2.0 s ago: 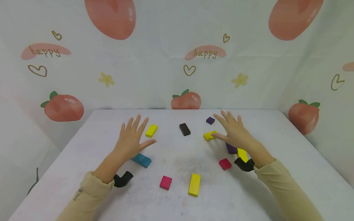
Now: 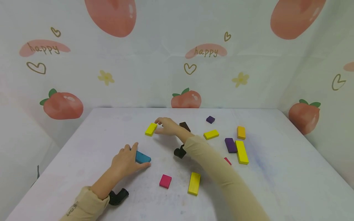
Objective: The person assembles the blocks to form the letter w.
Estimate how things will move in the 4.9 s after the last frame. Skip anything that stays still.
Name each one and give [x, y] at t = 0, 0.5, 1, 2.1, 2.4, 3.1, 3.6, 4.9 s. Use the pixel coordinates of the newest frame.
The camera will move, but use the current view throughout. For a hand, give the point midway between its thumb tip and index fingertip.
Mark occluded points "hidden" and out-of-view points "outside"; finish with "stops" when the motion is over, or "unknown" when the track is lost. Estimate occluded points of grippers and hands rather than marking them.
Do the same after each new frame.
blue rectangular block: [142, 157] [142, 157] [142, 157] [158, 149] stops
left hand: [140, 156] [140, 156] [140, 156] [158, 149] [159, 149] [158, 153] stops

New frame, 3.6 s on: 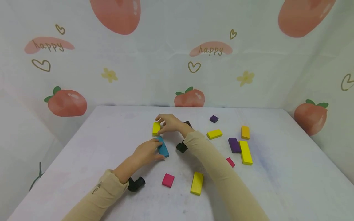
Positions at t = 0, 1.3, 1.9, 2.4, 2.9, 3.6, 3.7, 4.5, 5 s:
right hand: [154, 128] [154, 130] [153, 130] [153, 130] [153, 131] [163, 128] [165, 131] [165, 174] [166, 183]

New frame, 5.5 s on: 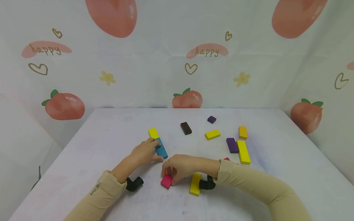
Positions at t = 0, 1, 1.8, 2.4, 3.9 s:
pink square block: [166, 181] [173, 163] [173, 159] stops
right hand: [165, 183] [173, 165] [173, 161] stops

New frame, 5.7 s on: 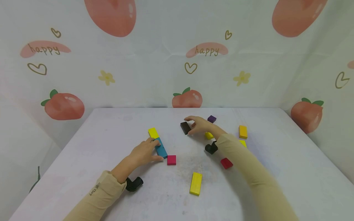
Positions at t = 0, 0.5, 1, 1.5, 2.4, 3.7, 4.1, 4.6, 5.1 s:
dark brown rectangular block: [185, 128] [186, 128] [186, 128] [185, 129] [184, 135] [183, 145] [181, 147] stops
right hand: [184, 128] [185, 128] [184, 128] [183, 129] [183, 136] [181, 145] [179, 148] stops

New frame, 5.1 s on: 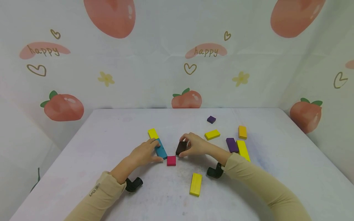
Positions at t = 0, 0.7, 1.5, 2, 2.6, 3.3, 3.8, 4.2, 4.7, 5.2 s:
yellow rectangular block: [196, 185] [196, 185] [196, 185] [196, 185] [196, 185] [196, 185] [196, 185] [196, 184] [195, 183] [194, 174]
right hand: [178, 149] [178, 151] [179, 151] [179, 151] [179, 150] [189, 161] [190, 181] [190, 187] [190, 186] [190, 178]

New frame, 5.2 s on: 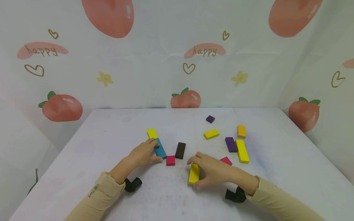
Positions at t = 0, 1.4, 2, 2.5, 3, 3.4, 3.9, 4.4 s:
yellow rectangular block: [194, 174] [192, 147] [189, 139] [185, 135] stops
right hand: [189, 177] [189, 148] [186, 139] [183, 135] stops

